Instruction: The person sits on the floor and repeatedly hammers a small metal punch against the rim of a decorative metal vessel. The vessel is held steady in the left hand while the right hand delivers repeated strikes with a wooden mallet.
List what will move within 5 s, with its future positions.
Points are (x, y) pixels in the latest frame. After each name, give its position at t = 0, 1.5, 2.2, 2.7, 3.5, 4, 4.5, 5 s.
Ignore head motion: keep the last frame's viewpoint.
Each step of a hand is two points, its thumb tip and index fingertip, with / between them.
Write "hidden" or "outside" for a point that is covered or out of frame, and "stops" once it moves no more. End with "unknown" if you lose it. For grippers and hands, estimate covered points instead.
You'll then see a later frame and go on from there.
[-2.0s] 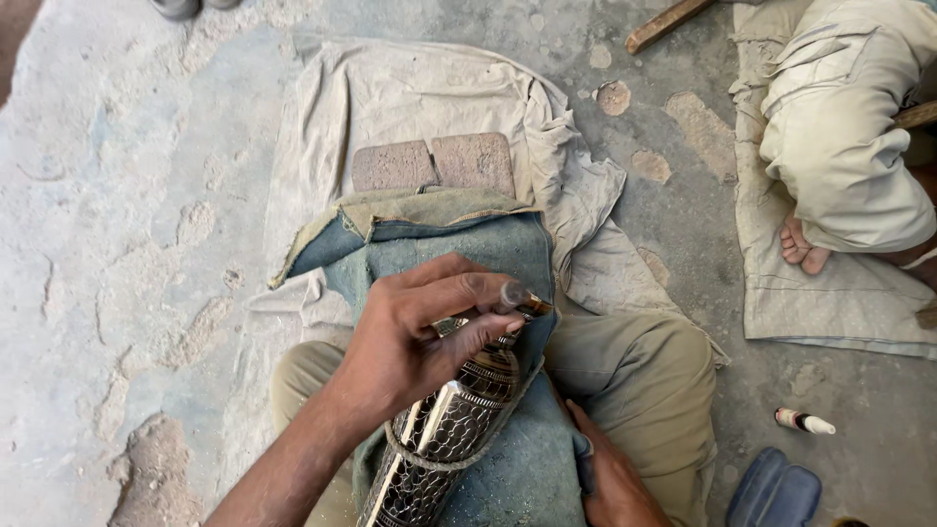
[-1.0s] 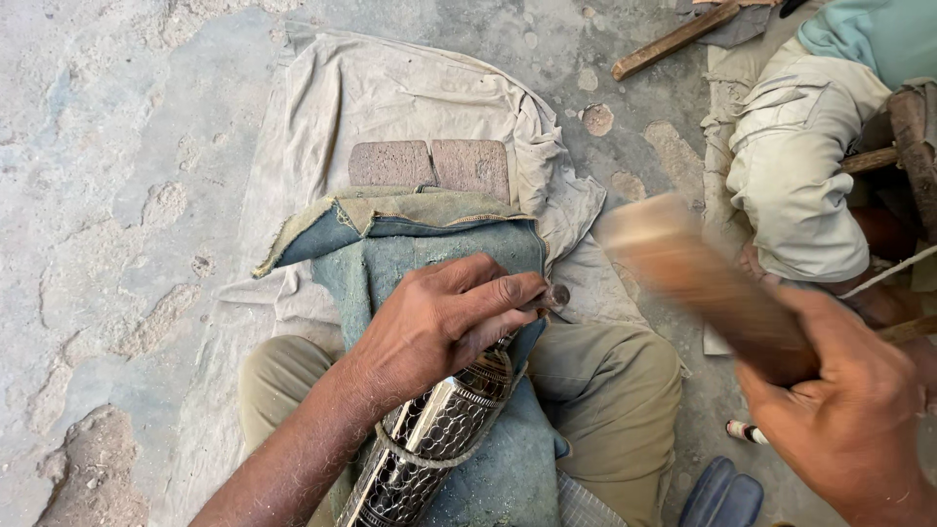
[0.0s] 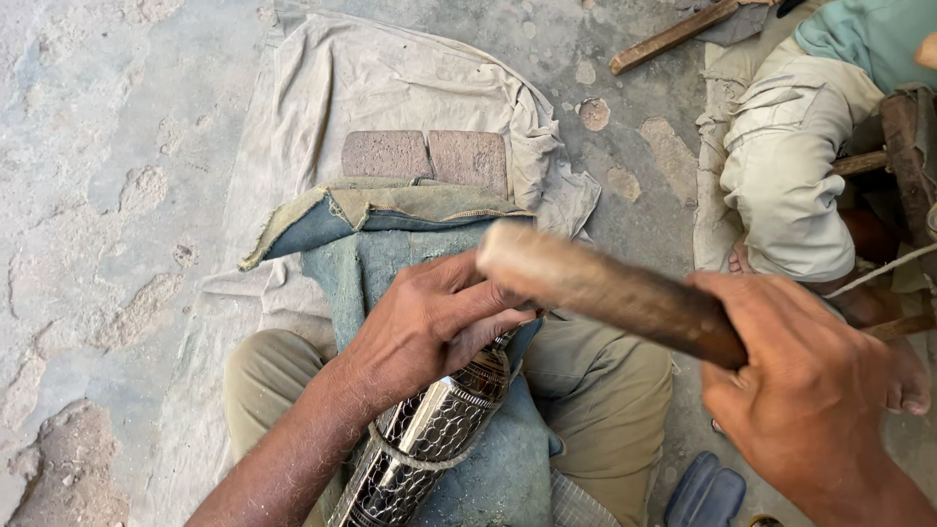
wooden stick mallet: (618, 296) (680, 281) (609, 283) (583, 273) (650, 297) (759, 285) (666, 325) (665, 312)
small metal punch: hidden (535, 290) hidden hidden (532, 286) (561, 294) stops
right hand: (701, 351)/(710, 282) (754, 355)/(761, 290) (704, 338)/(706, 274) (682, 330)/(691, 265) (730, 358)/(758, 298) (710, 381)/(735, 351) (703, 377)/(729, 326) (692, 365)/(714, 320)

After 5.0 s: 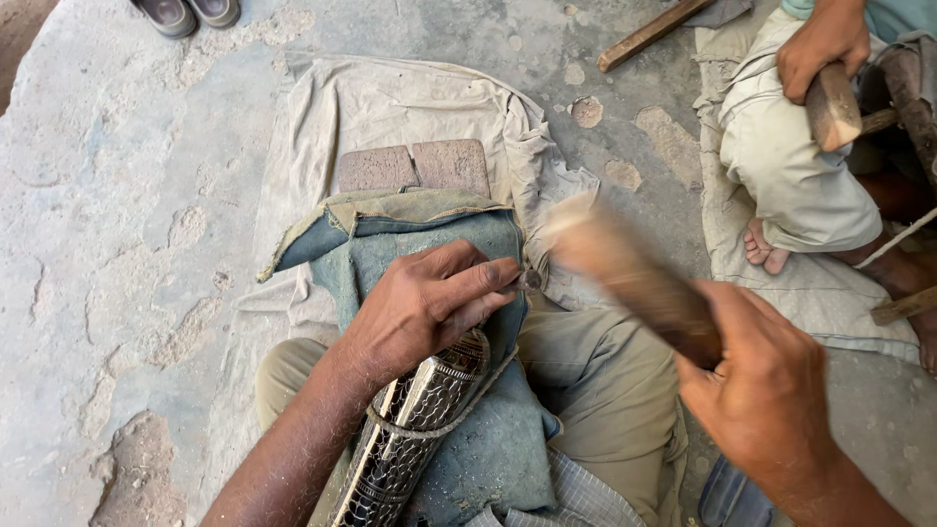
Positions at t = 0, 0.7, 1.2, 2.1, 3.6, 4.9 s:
wooden stick mallet: (644, 287) (645, 281) (717, 250) (644, 277) (640, 363) (677, 349)
small metal punch: (526, 280) (524, 282) (520, 280) (522, 275) (563, 299) (565, 296)
left hand: (504, 304)/(514, 273) (502, 305)/(515, 270) (500, 305)/(512, 263) (502, 300)/(513, 263) (529, 310)/(559, 287) (530, 312)/(561, 284)
right hand: (677, 337)/(690, 289) (678, 321)/(695, 286) (678, 331)/(691, 283) (696, 326)/(703, 294) (604, 432)/(647, 354) (621, 419)/(658, 356)

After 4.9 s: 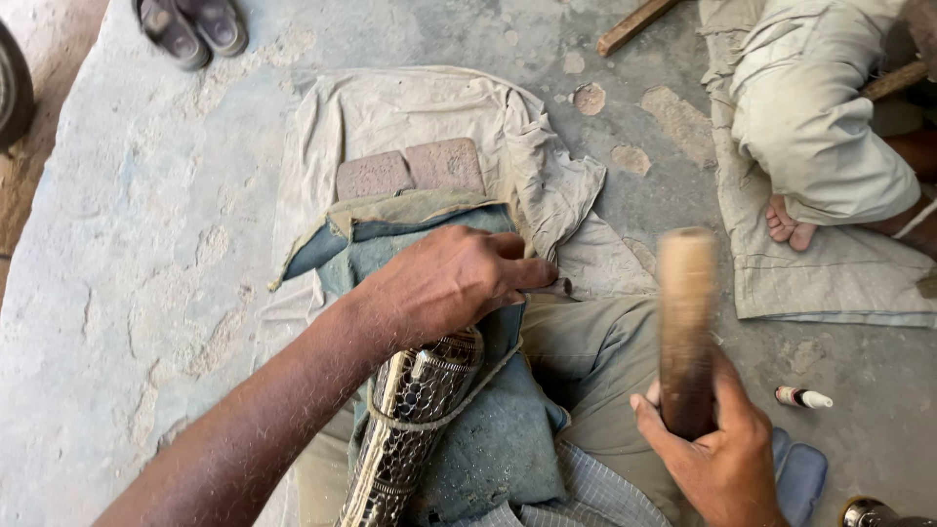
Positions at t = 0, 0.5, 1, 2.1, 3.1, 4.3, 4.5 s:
wooden stick mallet: (687, 334) (644, 359) (732, 346) (730, 347) (702, 360) (558, 468) (558, 468)
small metal punch: (558, 285) (559, 300) (562, 302) (561, 301) (560, 295) (402, 434) (463, 475)
engraved black and brass vase: (413, 405) (413, 405) (413, 405) (413, 405) (413, 405) (417, 377) (430, 378)
left hand: (523, 303)/(553, 274) (524, 287)/(555, 279) (525, 291)/(560, 284) (520, 285)/(554, 285) (514, 292)/(551, 279) (432, 452)/(422, 439) (484, 477)/(469, 461)
right hand: (632, 408)/(667, 341) (655, 414)/(686, 353) (661, 416)/(691, 358) (660, 418)/(692, 357) (632, 433)/(663, 369) (480, 263)/(478, 259) (528, 281)/(517, 273)

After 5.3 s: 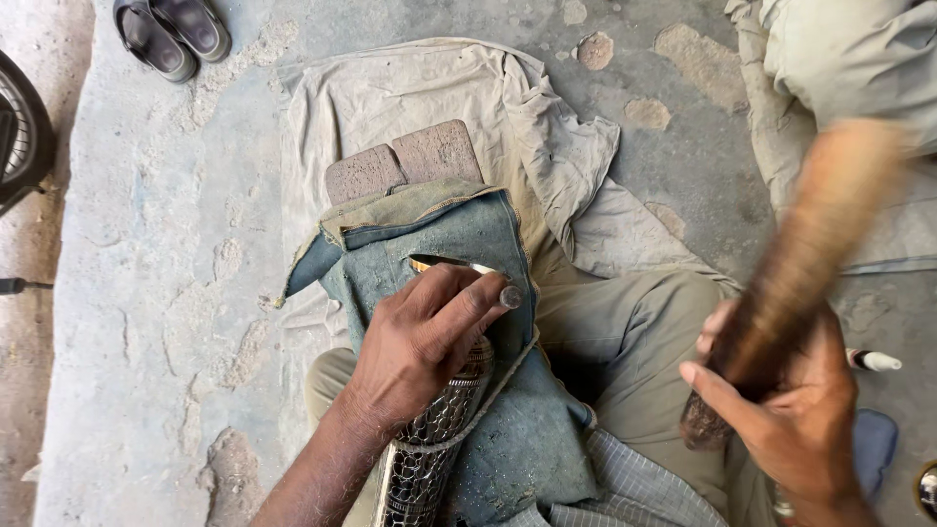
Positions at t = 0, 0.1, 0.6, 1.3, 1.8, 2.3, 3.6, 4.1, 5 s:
wooden stick mallet: (791, 281) (811, 287) (611, 306) (718, 366) (786, 259) (688, 232) (704, 191) (673, 206) (711, 216)
small metal punch: (507, 299) (505, 299) (497, 290) (439, 262) (475, 271) (475, 255) (486, 260) stops
left hand: (495, 316)/(501, 280) (490, 315)/(501, 279) (486, 307)/(503, 272) (454, 298)/(441, 262) (474, 293)/(471, 245) (479, 293)/(468, 242) (481, 292)/(481, 244) stops
right hand: (691, 368)/(738, 291) (693, 376)/(742, 291) (675, 365)/(704, 289) (698, 398)/(707, 349) (771, 339)/(785, 279) (784, 268)/(766, 189) (747, 266)/(742, 183) (736, 262)/(735, 182) (793, 282)/(787, 199)

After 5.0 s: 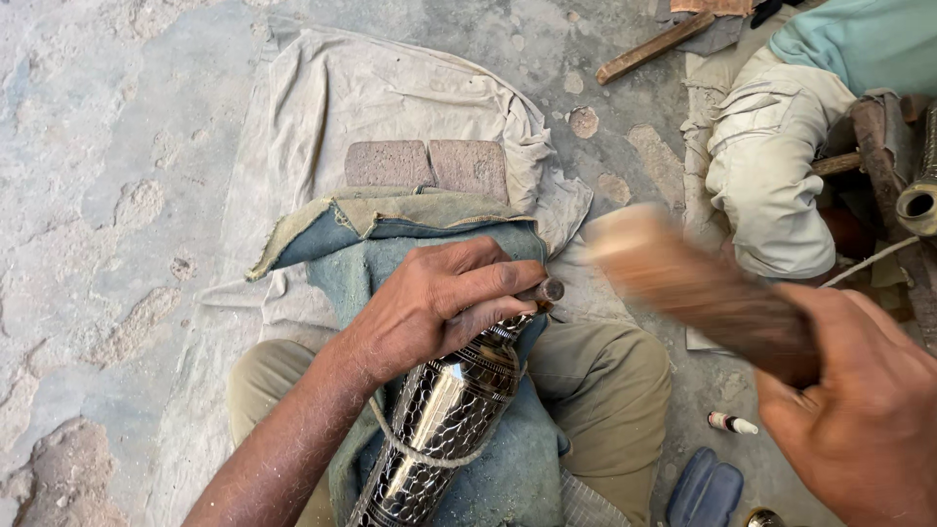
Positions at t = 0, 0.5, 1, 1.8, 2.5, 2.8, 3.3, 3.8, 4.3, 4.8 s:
wooden stick mallet: (706, 296) (771, 293) (700, 322) (719, 273) (642, 311) (660, 315) (847, 302) (626, 369) (587, 483) (587, 483)
small metal punch: (548, 291) (562, 293) (557, 290) (565, 297) (565, 298) (565, 299) (566, 300) (399, 353) (468, 508) (418, 387)
left hand: (529, 317)/(540, 273) (546, 321)/(555, 281) (536, 318)/(550, 279) (535, 318)/(553, 288) (536, 320)/(555, 287) (535, 319)/(559, 278) (539, 323)/(561, 286) (441, 348)/(427, 322) (480, 509)/(478, 493) (468, 411)/(455, 392)
right hand: (759, 360)/(772, 298) (750, 370)/(774, 324) (741, 367)/(762, 324) (697, 340)/(716, 295) (706, 355)/(721, 306) (729, 358)/(745, 313) (741, 348)/(753, 321) (601, 412)/(620, 362) (494, 292)/(493, 281) (521, 380)/(525, 355)

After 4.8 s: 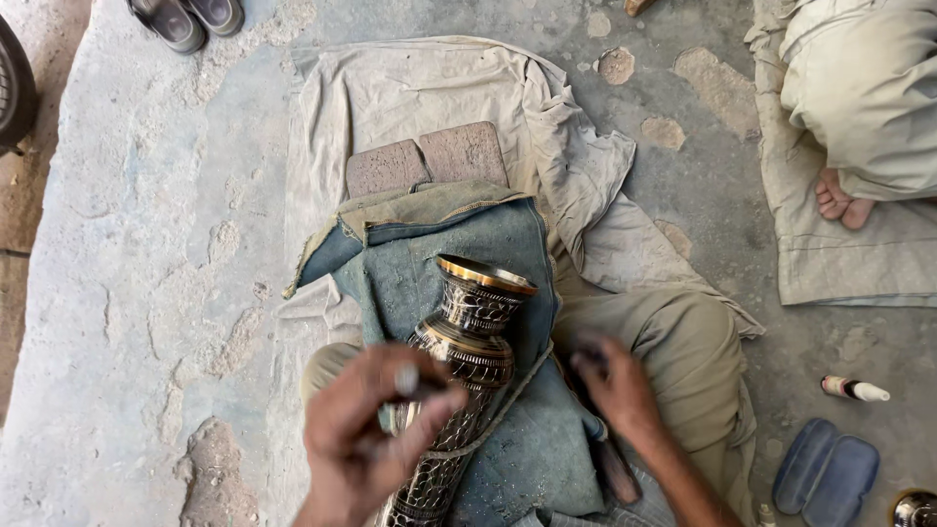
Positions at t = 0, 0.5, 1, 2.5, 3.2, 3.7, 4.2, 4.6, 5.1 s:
wooden stick mallet: (608, 446) (788, 288) (696, 307) (689, 314) (748, 298) (651, 239) (587, 219) (701, 138) (612, 208)
small metal punch: (413, 382) (493, 272) (514, 277) (544, 281) (471, 245) (469, 234) (488, 256) (492, 254) (496, 256)
left hand: (466, 401)/(451, 384) (502, 304)/(491, 266) (512, 305)/(516, 258) (519, 304)/(540, 264) (488, 283)/(472, 232) (495, 277)/(478, 236) (498, 289)/(491, 242) stops
right hand: (575, 356)/(578, 329) (685, 358)/(714, 312) (702, 379)/(748, 328) (723, 383)/(762, 334) (732, 387)/(746, 323) (768, 315)/(776, 228) (806, 276)/(769, 190) (816, 270)/(813, 206) (776, 278)/(772, 199)

